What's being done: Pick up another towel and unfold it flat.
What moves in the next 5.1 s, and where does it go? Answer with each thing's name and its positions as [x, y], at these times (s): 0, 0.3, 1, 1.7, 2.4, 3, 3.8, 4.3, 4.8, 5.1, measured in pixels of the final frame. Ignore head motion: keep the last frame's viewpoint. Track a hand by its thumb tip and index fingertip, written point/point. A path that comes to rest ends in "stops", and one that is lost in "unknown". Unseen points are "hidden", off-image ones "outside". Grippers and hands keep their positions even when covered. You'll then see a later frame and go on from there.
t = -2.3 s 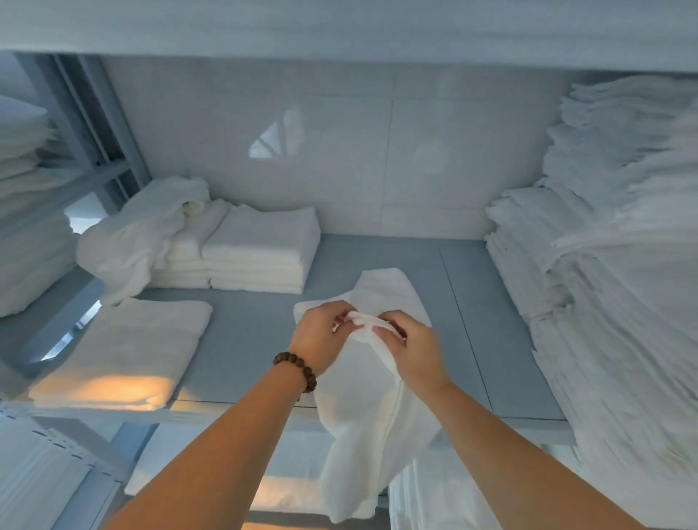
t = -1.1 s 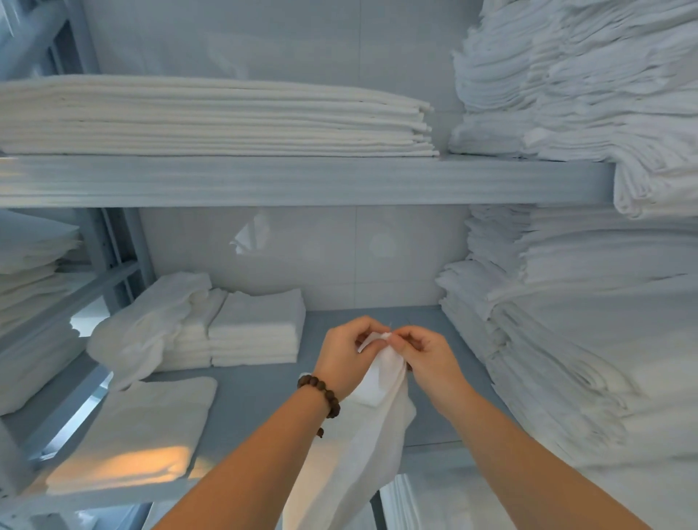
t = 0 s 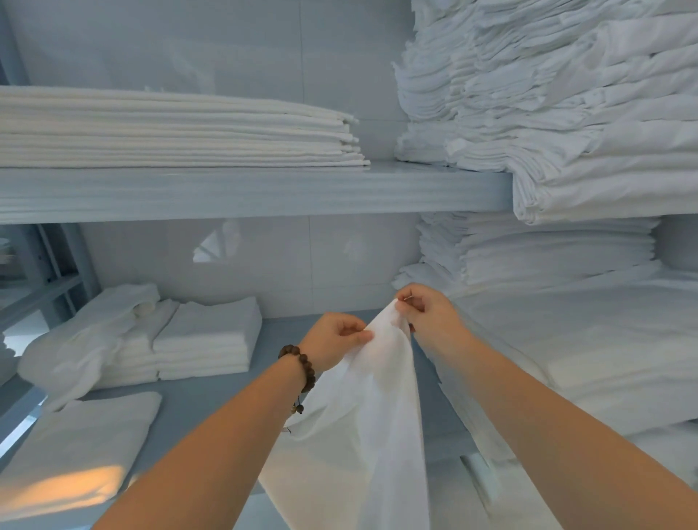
white towel: [360, 437] [385, 437] [379, 469] [365, 497] [356, 437] [345, 339] [348, 396] [346, 414] [341, 400] [329, 392]
left hand: [371, 334]/[371, 340] [341, 377]/[337, 383] [230, 361]/[231, 364] [177, 329]/[178, 331] [193, 298]/[214, 283] [260, 279]/[265, 256] [306, 368]/[294, 346] [326, 421]/[311, 397] [309, 373]/[297, 357] [301, 353]/[290, 340]
right hand: [398, 306]/[396, 305] [436, 286]/[433, 284] [463, 299]/[449, 297] [509, 313]/[508, 305] [496, 274]/[495, 278] [407, 264]/[413, 257] [377, 357]/[385, 339] [363, 408]/[372, 388] [320, 380]/[313, 366] [306, 354]/[304, 342]

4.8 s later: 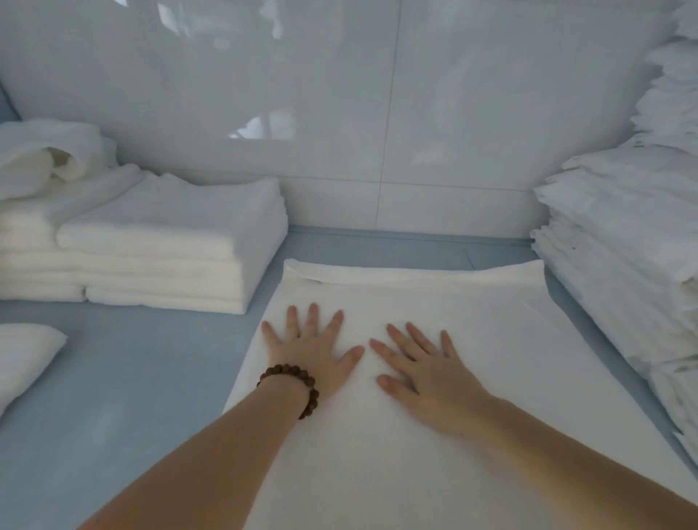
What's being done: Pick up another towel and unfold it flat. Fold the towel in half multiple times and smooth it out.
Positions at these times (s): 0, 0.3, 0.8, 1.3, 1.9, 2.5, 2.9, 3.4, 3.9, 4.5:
white towel: [425, 421] [393, 380] [407, 360] [411, 355] [430, 434] [432, 429] [436, 423] [438, 432] [445, 429] [447, 394]
left hand: [359, 343]/[340, 304] [347, 296]/[329, 267] [347, 292]/[331, 264] [357, 279]/[339, 256] [401, 430]/[372, 363] [397, 367]/[378, 323] [399, 342]/[376, 303] [396, 347]/[388, 315] [418, 417]/[398, 357] [411, 352]/[390, 315]
right hand: [385, 375]/[371, 332] [357, 299]/[354, 275] [454, 293]/[466, 273] [462, 270]/[473, 252] [480, 413]/[487, 364] [458, 366]/[471, 330] [456, 419]/[469, 359] [438, 435]/[456, 377] [428, 380]/[443, 338] [455, 389]/[456, 347]

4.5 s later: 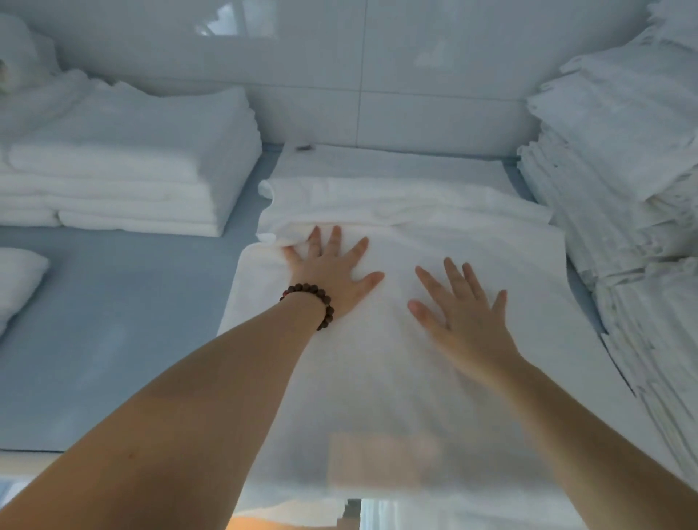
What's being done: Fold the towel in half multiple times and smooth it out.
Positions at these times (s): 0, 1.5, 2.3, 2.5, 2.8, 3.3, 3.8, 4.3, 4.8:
white towel: [409, 306] [405, 326] [419, 332] [423, 336] [426, 333] [455, 359] [547, 496] hidden hidden
left hand: [379, 270]/[363, 236] [357, 304]/[350, 272] [295, 499]/[340, 426] [305, 495]/[316, 444] [249, 505]/[287, 459] [246, 488]/[254, 484] outside unknown
right hand: [413, 301]/[420, 265] [442, 307]/[455, 268] [572, 512]/[509, 440] [555, 509]/[527, 451] outside/[562, 463] [658, 505]/[629, 475] outside unknown

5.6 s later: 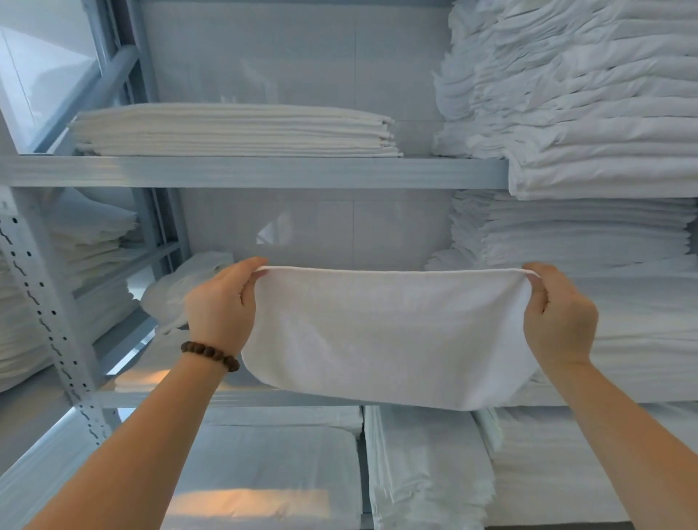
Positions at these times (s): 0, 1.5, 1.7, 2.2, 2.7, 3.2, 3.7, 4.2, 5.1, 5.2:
white towel: [390, 339] [369, 347] [371, 342] [374, 340] [372, 338] [373, 336] [370, 322] [371, 315] [386, 329] [386, 326]
left hand: [250, 266]/[261, 260] [319, 301]/[321, 301] [324, 301]/[324, 302] [329, 308]/[329, 309] [331, 310]/[329, 313] [340, 311]/[337, 314] [327, 286]/[325, 291] [314, 254]/[310, 262] [305, 262]/[305, 265] [303, 259]/[301, 263]
right hand: [542, 279]/[528, 265] [427, 310]/[427, 312] [425, 311]/[426, 314] [415, 311]/[414, 310] [413, 315]/[415, 315] [413, 312]/[415, 314] [435, 294]/[433, 294] [467, 272]/[465, 275] [492, 291]/[491, 288] [491, 289]/[493, 287]

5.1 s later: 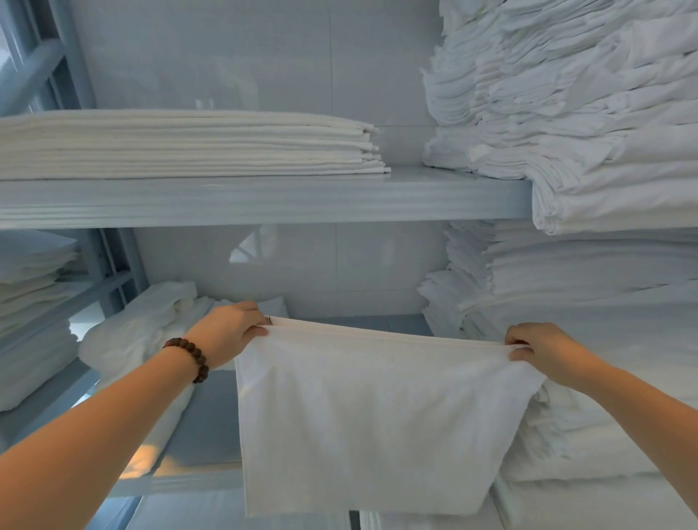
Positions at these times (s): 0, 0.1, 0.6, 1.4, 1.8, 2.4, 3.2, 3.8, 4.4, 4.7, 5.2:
white towel: [376, 417] [376, 412] [373, 420] [376, 419] [352, 403] [331, 336] [338, 424] [338, 301] [335, 410] [336, 418] [340, 434]
left hand: [264, 323]/[266, 323] [261, 319]/[260, 322] [238, 319]/[243, 321] [241, 331]/[245, 324] [215, 313]/[221, 316] [200, 271]/[203, 273] [207, 362]/[206, 367] [227, 257]/[223, 255] [218, 442]/[214, 446] [214, 425]/[210, 432] [232, 390]/[230, 393]
right hand: [514, 354]/[515, 353] [513, 351]/[516, 350] [504, 341]/[501, 341] [500, 333]/[504, 332] [493, 311]/[490, 313] [476, 266]/[481, 261] [479, 360]/[481, 363] [454, 255]/[457, 255] [463, 433]/[462, 433] [490, 426]/[486, 422] [461, 392]/[462, 392]

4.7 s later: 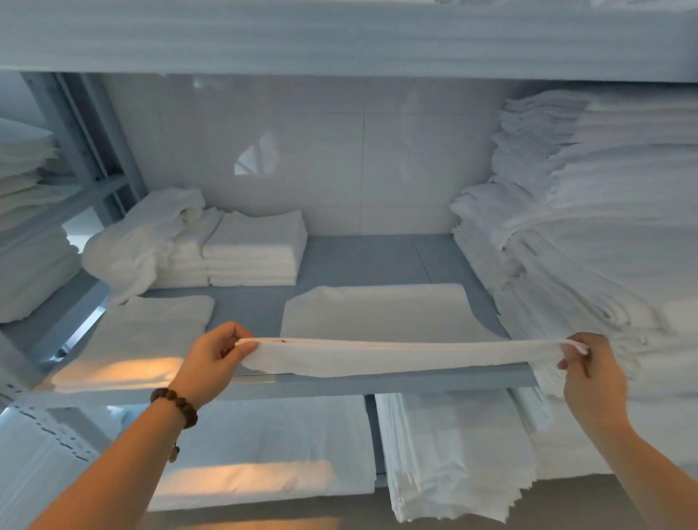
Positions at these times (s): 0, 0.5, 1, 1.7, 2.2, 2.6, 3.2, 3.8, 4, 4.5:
white towel: [393, 337] [392, 353] [384, 349] [387, 358] [403, 341] [419, 336] [407, 324] [437, 386] [438, 391] [418, 351]
left hand: [254, 341]/[250, 349] [266, 305]/[264, 308] [287, 291]/[287, 297] [303, 316]/[298, 312] [417, 292]/[417, 260] [446, 266]/[436, 263] [350, 222]/[353, 197] [352, 270]/[341, 268] [362, 273]/[346, 269] [349, 278]/[339, 275]
right hand: [570, 349]/[565, 345] [534, 312]/[530, 313] [476, 294]/[475, 298] [464, 313]/[469, 308] [452, 296]/[453, 285] [450, 279]/[459, 255] [509, 265]/[526, 251] [527, 270]/[553, 262] [528, 282]/[550, 276] [508, 279]/[520, 271]

